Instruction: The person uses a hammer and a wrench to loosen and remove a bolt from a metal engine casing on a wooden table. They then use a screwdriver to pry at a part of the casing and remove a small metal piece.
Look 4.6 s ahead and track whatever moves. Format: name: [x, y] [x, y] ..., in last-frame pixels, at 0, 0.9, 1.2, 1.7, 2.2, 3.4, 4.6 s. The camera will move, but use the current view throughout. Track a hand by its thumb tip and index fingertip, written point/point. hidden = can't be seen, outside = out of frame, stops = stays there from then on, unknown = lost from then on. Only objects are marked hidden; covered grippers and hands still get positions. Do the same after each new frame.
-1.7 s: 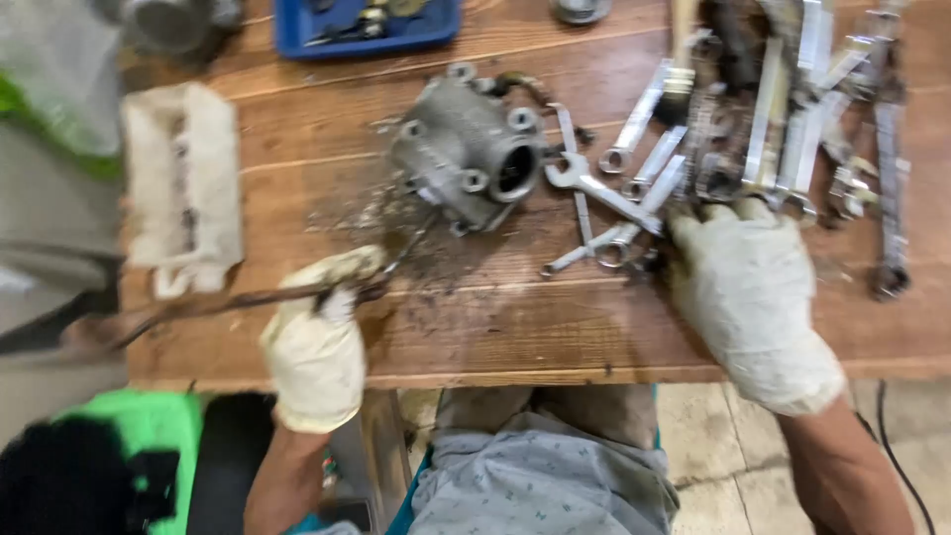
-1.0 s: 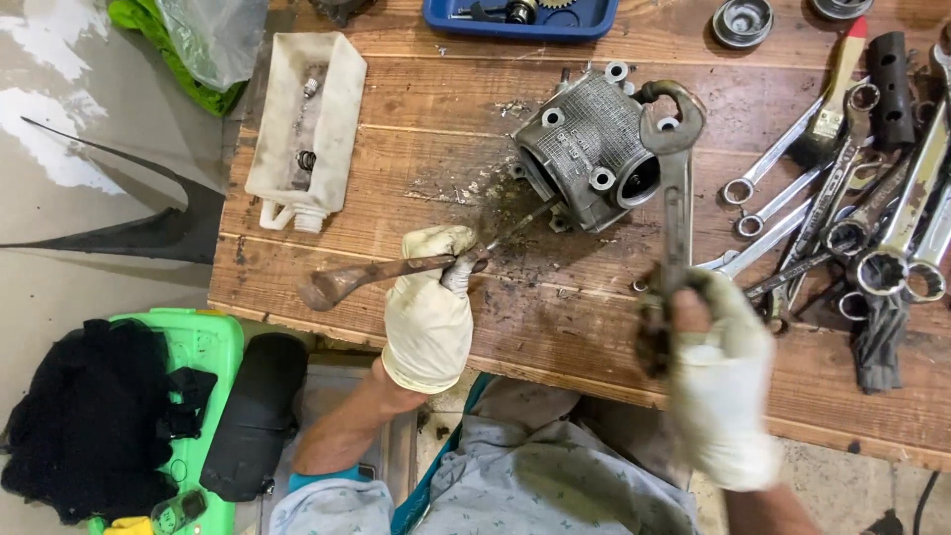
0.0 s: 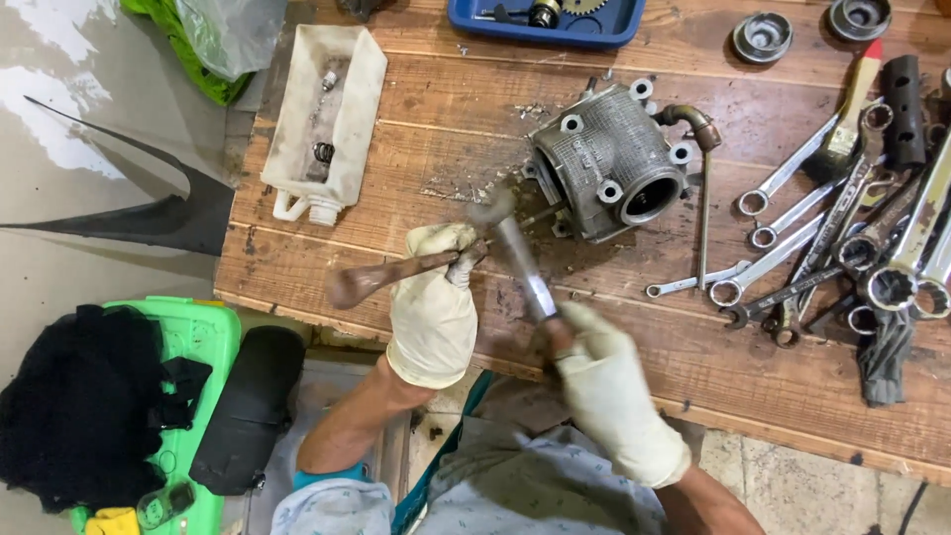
rusty ring wrench: [409, 267] [345, 257] [365, 226] [389, 238] [373, 219] [403, 226] [358, 236]
large combination wrench: [530, 282] [611, 263] [603, 267] [573, 279] [539, 289] [528, 277] [635, 251]
left hand: [466, 248]/[466, 228] [429, 243]/[432, 232] [440, 241]/[440, 239] [459, 242]/[459, 226] [442, 244]/[440, 228] [459, 237]/[453, 222] [429, 237]/[425, 222]
right hand: [553, 321]/[533, 303] [607, 305]/[597, 302] [601, 310]/[590, 319] [575, 327]/[568, 307] [549, 332]/[541, 320] [531, 326]/[522, 312] [614, 297]/[598, 286]

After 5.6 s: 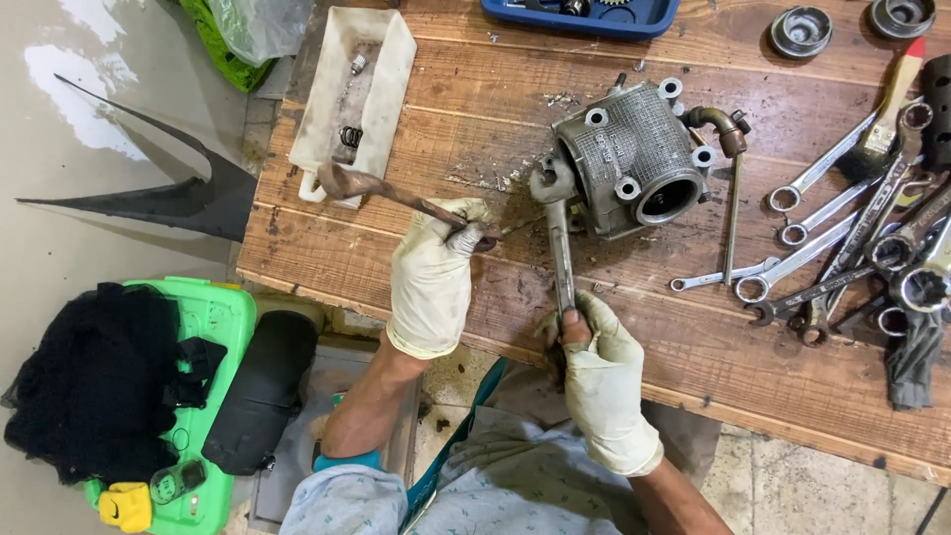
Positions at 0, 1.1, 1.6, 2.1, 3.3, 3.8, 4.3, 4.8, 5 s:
rusty ring wrench: [407, 199] [787, 204] [854, 190] [861, 217] stops
large combination wrench: [562, 267] outside outside outside outside outside outside [731, 380] [711, 342]
small silver wrench: hidden outside outside outside outside hidden hidden hidden [575, 379]
left hand: [474, 226]/[476, 206] [738, 293]/[706, 293] [862, 244]/[810, 240] outside outside outside outside [670, 400]/[670, 383] [577, 349]/[614, 320]
right hand: [573, 310]/[561, 296] [896, 423]/[889, 403] [927, 418]/[919, 412] outside outside outside outside [682, 401]/[692, 374] [645, 370]/[645, 360]

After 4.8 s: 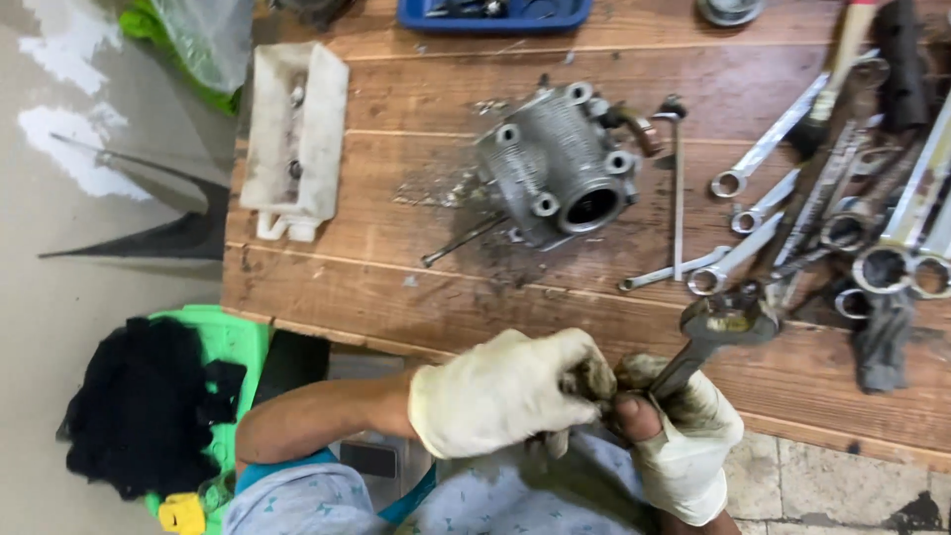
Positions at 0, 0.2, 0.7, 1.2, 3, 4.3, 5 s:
large combination wrench: [676, 372] [640, 341] [519, 301] [529, 312] [453, 299] [456, 292] [549, 318]
small silver wrench: hidden [481, 401] [358, 315] [373, 276] [407, 274] [402, 289] [401, 289]
left hand: [595, 405]/[599, 386] [478, 373]/[532, 332] [366, 293]/[383, 292] [384, 253]/[386, 253] [410, 261]/[406, 261] [416, 279]/[421, 277] [416, 293]/[418, 268]
right hand: [627, 397]/[641, 367] [574, 376]/[582, 362] [510, 340]/[510, 320] [527, 353]/[527, 327] [500, 327]/[502, 300] [489, 337]/[487, 293] [517, 333]/[537, 286]

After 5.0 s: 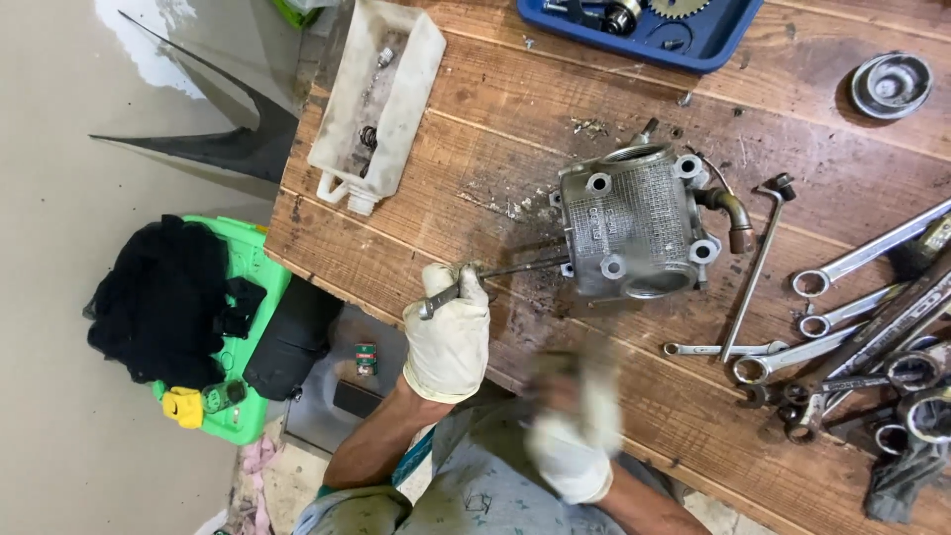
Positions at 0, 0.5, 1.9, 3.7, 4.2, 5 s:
large combination wrench: [591, 379] [494, 332] [641, 232] [555, 279] [555, 281] [648, 336]
small silver wrench: [447, 294] [439, 299] [437, 284] [503, 218] [510, 222] [496, 228]
metal engine casing: [630, 223] [630, 223] [614, 213] [707, 176] stops
left hand: [460, 300]/[468, 278] [456, 281]/[460, 292] [457, 259]/[459, 264] [539, 226]/[522, 214] [537, 232]/[529, 229] [515, 241]/[516, 233]
right hand: [556, 382]/[588, 344] [499, 378]/[512, 327] [586, 284]/[697, 240] [561, 328]/[570, 285] [597, 359]/[606, 341] [623, 361]/[656, 334]

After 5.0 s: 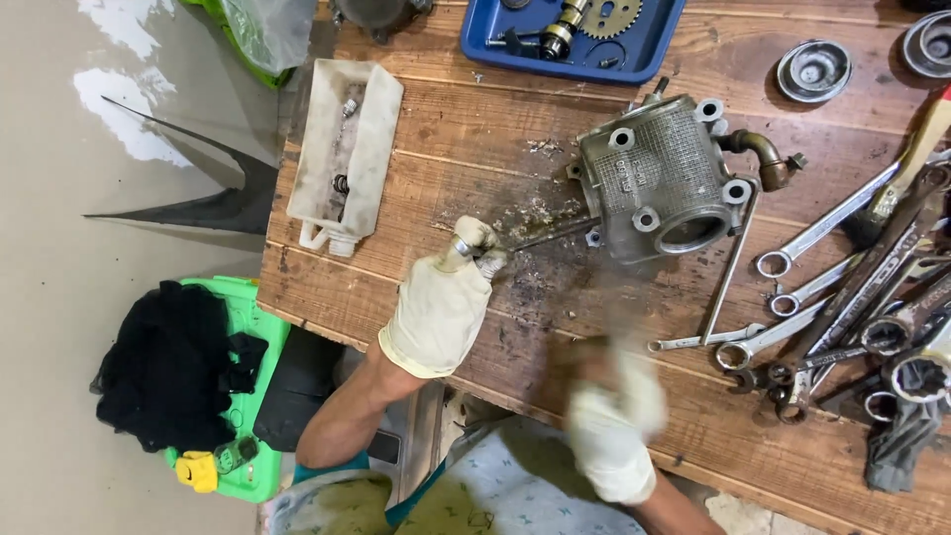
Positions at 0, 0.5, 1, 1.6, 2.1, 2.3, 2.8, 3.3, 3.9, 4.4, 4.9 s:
large combination wrench: [624, 334] [608, 296] [641, 317] [618, 311] [607, 312] [602, 312] [595, 310] [564, 291] [518, 312] [626, 317] [588, 327]
small silver wrench: [471, 251] [436, 256] [469, 249] [414, 243] [428, 216] [447, 199] [467, 197] [472, 204] [460, 197] [479, 210] [475, 208]
left hand: [490, 261]/[491, 254] [465, 250]/[469, 235] [498, 256]/[486, 252] [449, 233]/[459, 213] [459, 211]/[475, 199] [469, 188]/[461, 222] [487, 184]/[499, 201] [488, 191]/[505, 220] [478, 192]/[497, 220] [487, 195]/[499, 224] [489, 191]/[476, 217]
right hand: [605, 362]/[630, 332] [593, 358]/[619, 320] [622, 370]/[646, 343] [607, 365]/[626, 336] [600, 364]/[618, 341] [597, 365]/[618, 339] [593, 362]/[612, 339] [554, 352]/[574, 311] [522, 361]/[534, 321] [600, 372]/[608, 343] [602, 386]/[606, 364]

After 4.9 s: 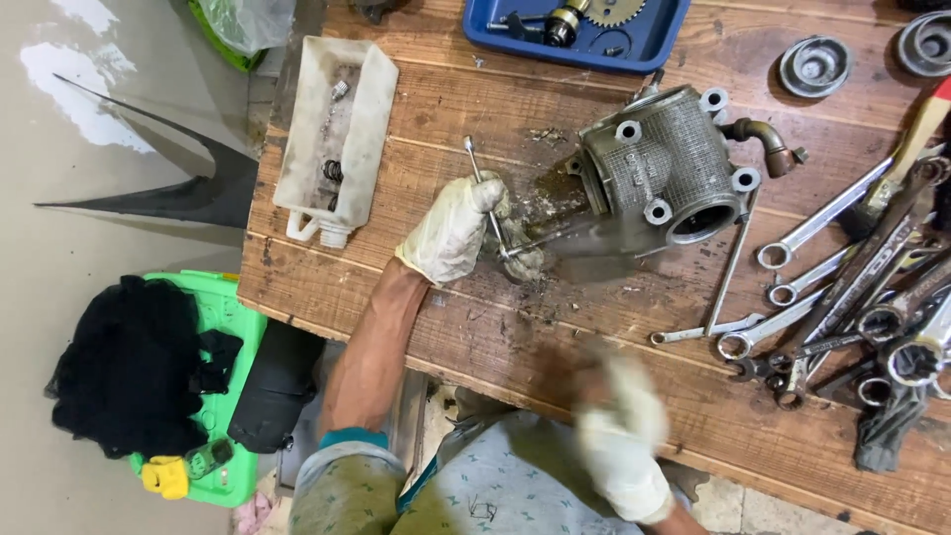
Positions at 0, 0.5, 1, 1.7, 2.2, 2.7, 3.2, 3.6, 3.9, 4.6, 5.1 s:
large combination wrench: [597, 320] [651, 314] [545, 325] [544, 325] [555, 329] [587, 318] [543, 328] [595, 323] [612, 330] [656, 367] [656, 367]
small silver wrench: [486, 196] [478, 188] [473, 195] [467, 197] [468, 201] [467, 201] [445, 212] [422, 224] [428, 238] [414, 273] [456, 295]
long bolt with shaft: [547, 239] [547, 239] [547, 239] [547, 239] [547, 239] [547, 239] [545, 237] [509, 240] [510, 253] [511, 269] [569, 288]
left hand: [503, 179]/[485, 206] [490, 177]/[491, 213] [487, 177]/[493, 215] [482, 182]/[486, 214] [479, 181]/[479, 218] [479, 184]/[472, 220] [456, 190]/[458, 224] [437, 211]/[435, 233] [465, 265]/[452, 259] [463, 302]/[463, 285] [497, 309]/[503, 295]
right hand: [613, 378]/[616, 357] [629, 369]/[626, 352] [566, 377]/[571, 349] [559, 377]/[562, 348] [557, 380]/[562, 347] [569, 375]/[569, 349] [555, 377]/[554, 352] [618, 377]/[622, 341] [645, 370]/[643, 332] [587, 357]/[596, 319] [524, 309]/[531, 298]

